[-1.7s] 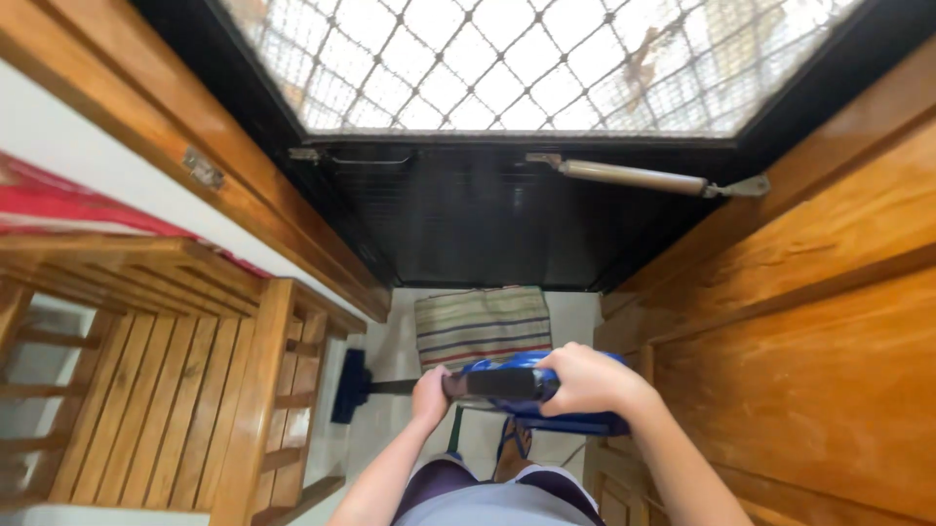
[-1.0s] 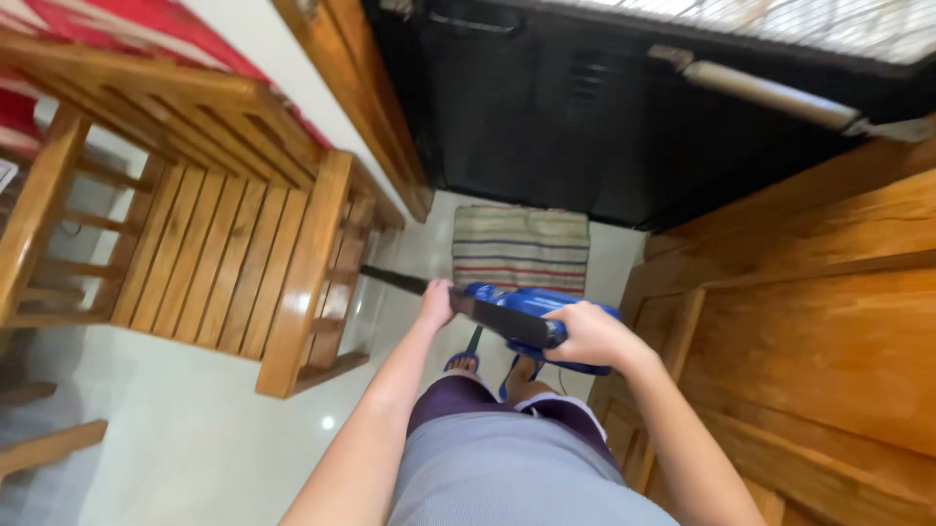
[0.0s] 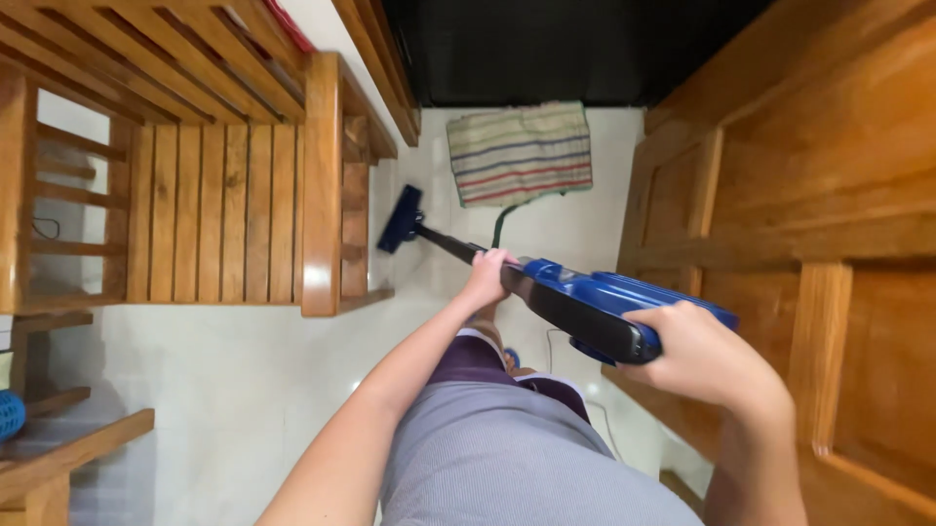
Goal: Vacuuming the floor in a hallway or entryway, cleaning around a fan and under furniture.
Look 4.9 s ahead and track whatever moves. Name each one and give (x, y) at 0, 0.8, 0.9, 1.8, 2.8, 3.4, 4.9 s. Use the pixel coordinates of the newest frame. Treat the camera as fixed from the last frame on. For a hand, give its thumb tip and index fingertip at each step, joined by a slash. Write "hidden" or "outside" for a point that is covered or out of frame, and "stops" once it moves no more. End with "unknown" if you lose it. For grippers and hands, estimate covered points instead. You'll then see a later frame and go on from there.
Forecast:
blue and black stick vacuum cleaner: (563, 297) (516, 419) (513, 457) outside outside outside outside
left hand: (516, 283)/(514, 265) (492, 365)/(493, 347) (490, 394)/(496, 376) (379, 511)/(400, 513) outside outside outside
right hand: (610, 369)/(608, 341) outside/(535, 516) outside outside outside outside outside

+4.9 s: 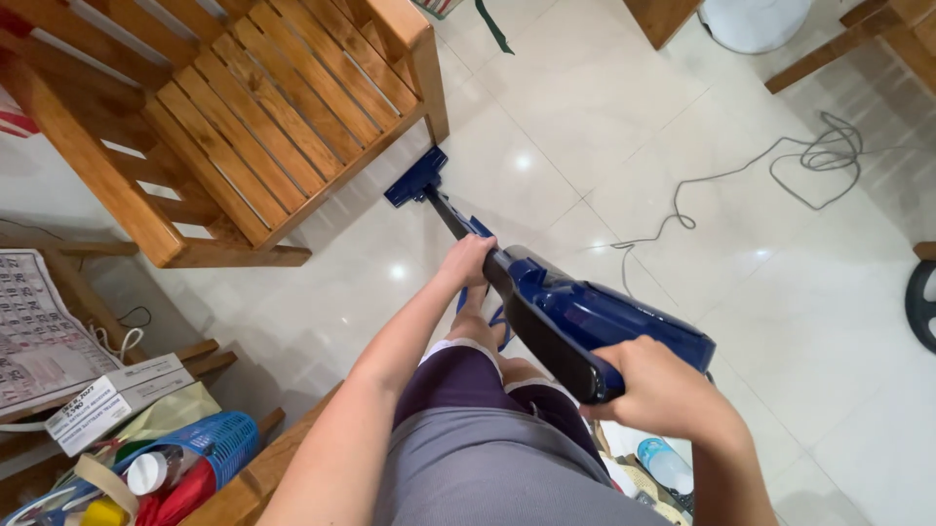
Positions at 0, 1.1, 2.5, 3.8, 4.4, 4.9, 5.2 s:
blue and black stick vacuum cleaner: (535, 295) (495, 271) (530, 252) (453, 212) (455, 226) (528, 225) (486, 232)
left hand: (486, 276)/(492, 254) (484, 232)/(459, 225) (482, 224)/(491, 199) (464, 254)/(463, 218) (435, 236)/(434, 205) (497, 218)/(494, 204) (460, 224)/(459, 201)
right hand: (581, 418)/(591, 395) (523, 344)/(532, 327) (583, 321)/(590, 313) (482, 270)/(490, 258) (487, 294)/(502, 283) (591, 296)/(609, 283) (551, 308)/(555, 291)

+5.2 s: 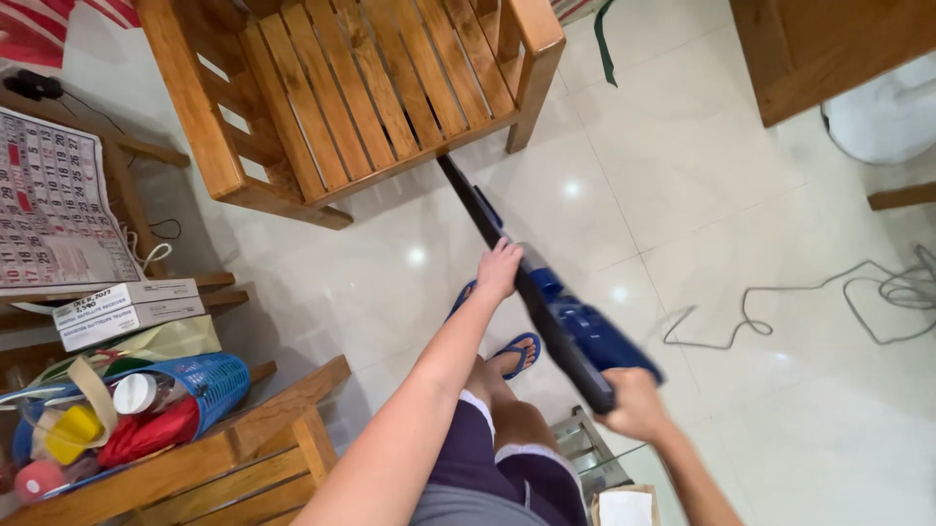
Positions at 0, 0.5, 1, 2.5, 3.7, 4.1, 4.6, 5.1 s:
blue and black stick vacuum cleaner: (544, 300) (478, 263) (496, 285) (459, 267) (520, 368) (451, 321) (422, 306) (417, 320)
left hand: (515, 276)/(523, 253) (454, 291)/(443, 306) (449, 281)/(460, 247) (411, 285)/(394, 300) (490, 329)/(489, 312) (427, 310)/(430, 280) (411, 333)/(409, 329) (412, 353)/(407, 327)
right hand: (593, 414)/(602, 397) (493, 340)/(500, 325) (517, 371)/(520, 357) (468, 345)/(477, 336) (568, 492)/(579, 468) (471, 410)/(481, 394) (425, 398)/(432, 388) (422, 409)/(426, 398)

